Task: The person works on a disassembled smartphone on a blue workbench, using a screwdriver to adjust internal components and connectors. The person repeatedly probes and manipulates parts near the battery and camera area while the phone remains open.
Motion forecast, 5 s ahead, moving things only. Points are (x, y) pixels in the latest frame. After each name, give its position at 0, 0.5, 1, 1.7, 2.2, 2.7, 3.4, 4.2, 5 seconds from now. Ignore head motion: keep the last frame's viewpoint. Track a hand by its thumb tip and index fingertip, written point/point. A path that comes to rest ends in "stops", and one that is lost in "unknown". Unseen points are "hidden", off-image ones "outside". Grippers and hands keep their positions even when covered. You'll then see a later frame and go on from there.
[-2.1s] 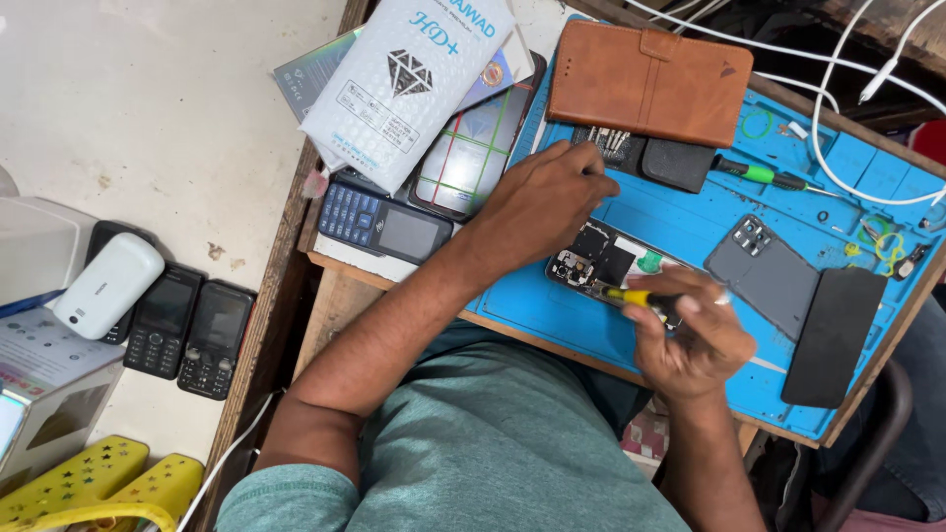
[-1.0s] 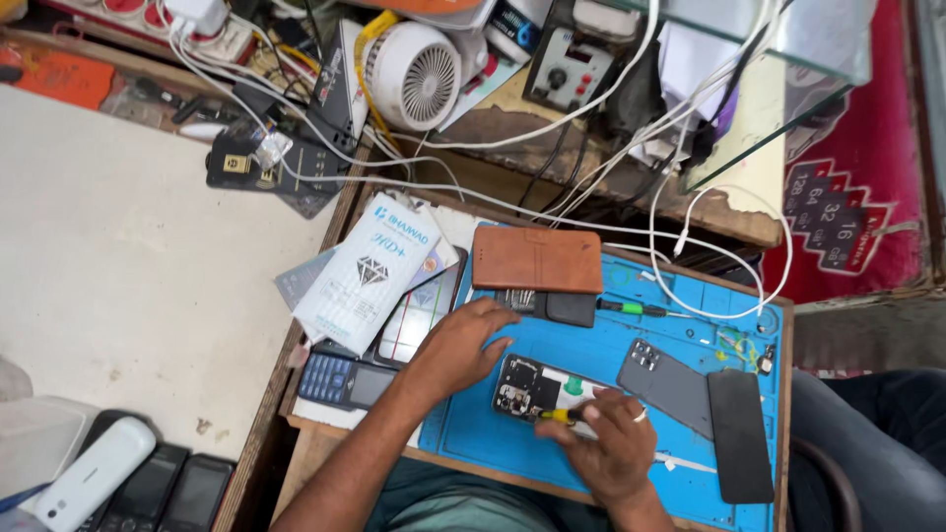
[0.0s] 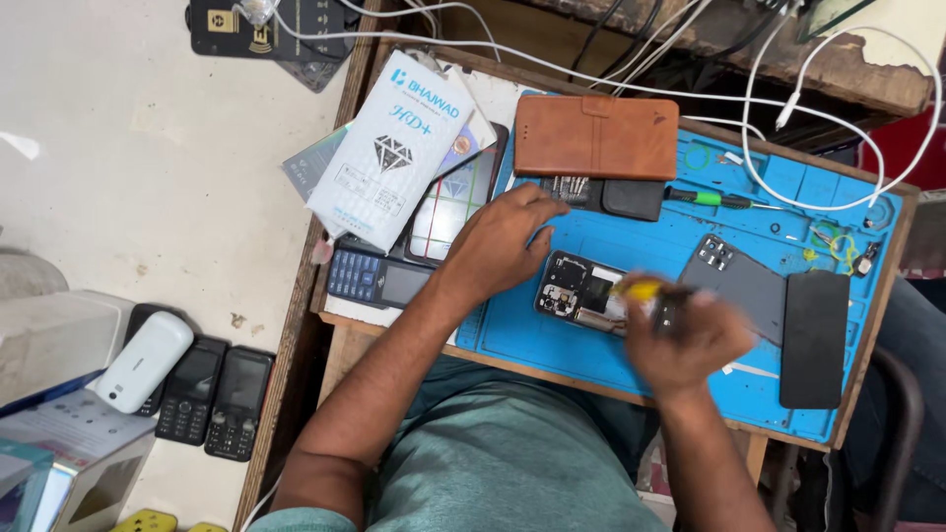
yellow and black screwdriver: (645, 291) (638, 226) (644, 244) (649, 244) (647, 244) (662, 249) (671, 282) (622, 296) (603, 291)
left hand: (548, 232)/(564, 209) (549, 234)/(562, 217) (571, 248)/(568, 232) (571, 243)/(566, 234) (574, 244)/(569, 234) (576, 245)/(567, 233) (564, 254)/(576, 231) (565, 252)/(573, 229) (546, 220)/(565, 203)
right hand: (621, 292)/(698, 296) (619, 226)/(681, 219) (631, 248)/(692, 250) (636, 250)/(697, 252) (630, 252)/(697, 253) (649, 250)/(718, 258) (659, 281)/(727, 290) (604, 301)/(661, 305) (590, 303)/(638, 283)

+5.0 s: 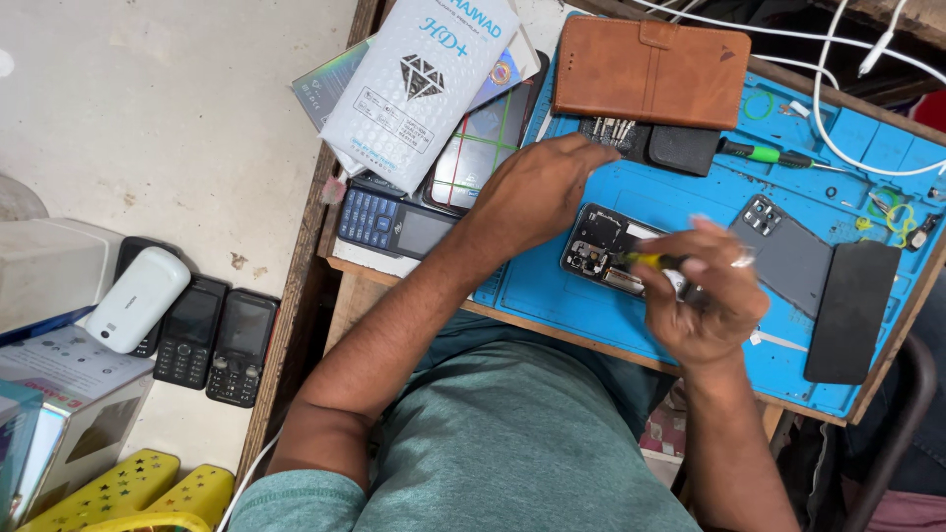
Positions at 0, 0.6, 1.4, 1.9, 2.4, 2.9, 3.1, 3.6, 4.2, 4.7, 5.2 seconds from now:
yellow and black screwdriver: (652, 260) (670, 250) (667, 244) (726, 201) (705, 152) (723, 183) (720, 187) (711, 193) (716, 192) stops
left hand: (588, 171)/(613, 152) (567, 180)/(612, 137) (568, 176)/(612, 135) (566, 176)/(609, 136) (569, 177)/(608, 138) (612, 199)/(601, 179) (610, 188)/(602, 179) (608, 188)/(600, 182) (610, 191)/(605, 182) stops
right hand: (633, 271)/(699, 255) (634, 264)/(724, 249) (637, 261)/(724, 242) (691, 199)/(791, 203) (683, 150)/(766, 148) (703, 176)/(790, 188) (698, 181)/(781, 191) (690, 187)/(776, 195) (694, 187)/(786, 196) (704, 188)/(810, 196) (700, 187)/(797, 194)

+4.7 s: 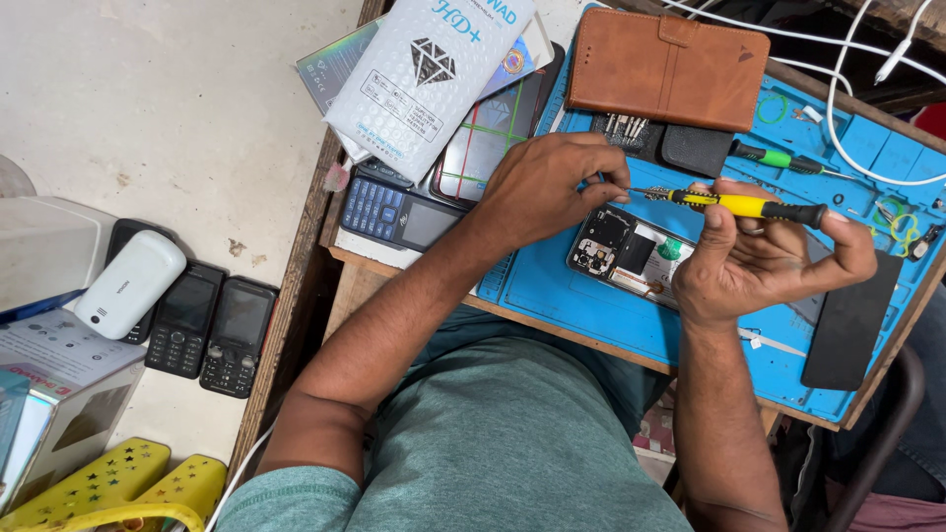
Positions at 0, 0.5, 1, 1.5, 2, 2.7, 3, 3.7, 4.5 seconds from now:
yellow and black screwdriver: (741, 205) (737, 204) (675, 240) (658, 235) (634, 236) (638, 223) (657, 223) (708, 211) (712, 212)
left hand: (626, 198)/(617, 186) (627, 201)/(620, 189) (589, 185)/(624, 171) (591, 180)/(620, 170) (601, 196)/(614, 181) (590, 218)/(607, 193) (585, 221)/(607, 199) (589, 237)/(594, 213) (603, 238)/(602, 216)
right hand: (720, 198)/(829, 212) (716, 196)/(816, 209) (652, 243)/(731, 252) (637, 237)/(706, 244) (613, 246)/(671, 238) (612, 244)/(686, 217) (643, 230)/(715, 223) (702, 213)/(781, 207) (702, 212)/(786, 212)

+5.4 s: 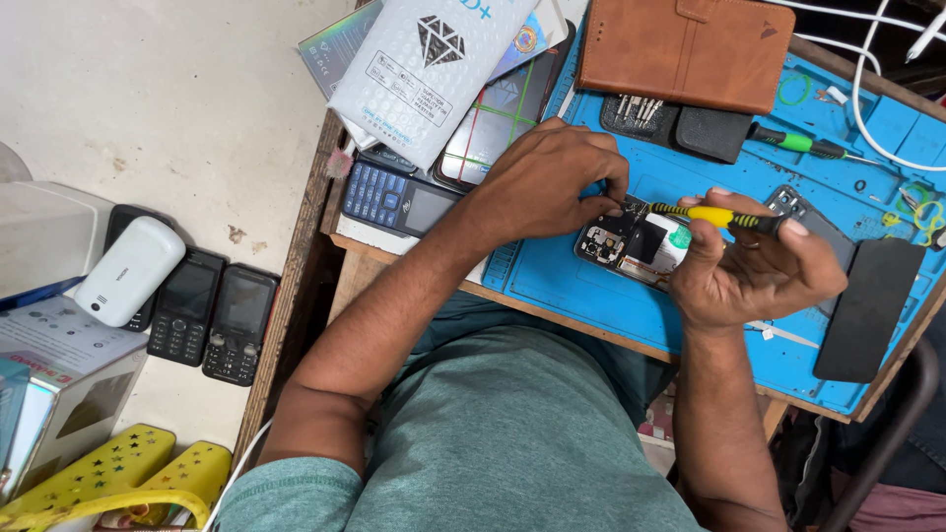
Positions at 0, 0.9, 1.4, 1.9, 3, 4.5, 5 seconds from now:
yellow and black screwdriver: (711, 216) (717, 208) (701, 250) (740, 262) (698, 263) (677, 275) (743, 267)
left hand: (615, 214)/(607, 200) (625, 213)/(619, 198) (571, 239)/(602, 178) (571, 274)/(597, 190) (570, 273)/(579, 229) (561, 276)/(593, 205) (559, 267)/(609, 196)
right hand: (697, 223)/(785, 227) (695, 214)/(793, 218) (687, 250)/(770, 264) (725, 256)/(815, 273) (683, 263)/(770, 278) (666, 275)/(743, 287) (731, 262)/(822, 283)

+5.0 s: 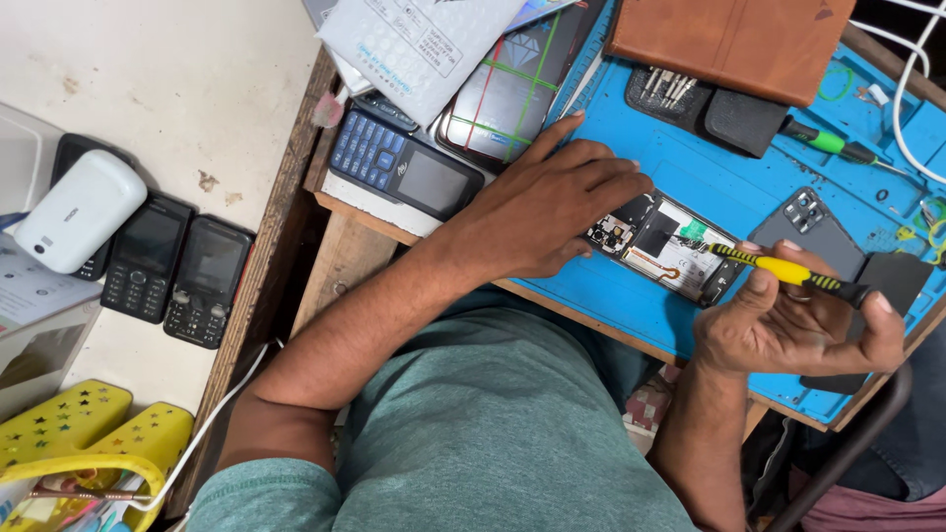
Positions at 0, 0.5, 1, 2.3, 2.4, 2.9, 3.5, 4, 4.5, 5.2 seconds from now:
yellow and black screwdriver: (782, 270) (873, 306) (875, 322) (835, 329) (837, 328) (831, 332) (869, 342) (875, 342) (869, 339) (848, 331)
left hand: (579, 253)/(646, 181) (594, 257)/(655, 172) (592, 257)/(642, 186) (604, 253)/(650, 190) (606, 252)/(652, 189) (608, 250)/(657, 187) (672, 305)/(775, 290) (677, 300)/(739, 279) (704, 313)/(792, 272) (709, 318)/(841, 238)
right hand: (769, 264)/(869, 296) (862, 298)/outside (868, 312)/outside (824, 323)/(897, 370) (824, 321)/(898, 368) (820, 325)/(896, 371) (869, 333)/(927, 383) (865, 336)/(931, 383) (859, 332)/(922, 379) (839, 325)/(904, 368)

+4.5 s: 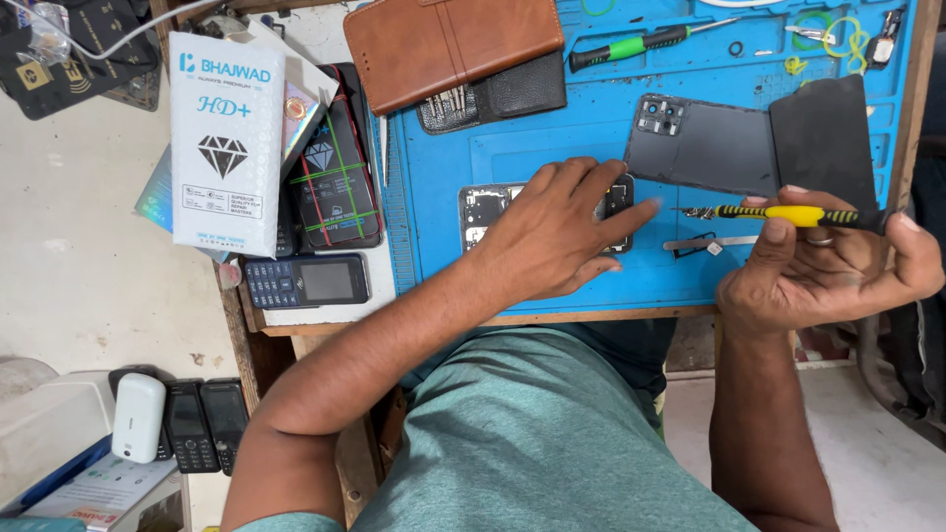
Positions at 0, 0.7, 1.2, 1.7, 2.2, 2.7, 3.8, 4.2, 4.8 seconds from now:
yellow and black screwdriver: (794, 216) (761, 221) (740, 224) (723, 219) (704, 223) (550, 223) (531, 236) (550, 232) (551, 227)
left hand: (623, 274)/(662, 199) (624, 277)/(650, 157) (490, 300)/(436, 186) (481, 284)/(443, 185) (486, 296)/(434, 188) (483, 288)/(423, 188) (487, 286)/(428, 191) (487, 283)/(442, 203) (484, 266)/(441, 193)
right hand: (778, 215)/(877, 229) (750, 219)/(839, 230) (729, 225)/(811, 237) (708, 220)/(792, 230) (693, 220)/(794, 227) (540, 227)/(607, 215) (523, 241)/(579, 228) (540, 236)/(609, 220) (543, 230)/(608, 216)

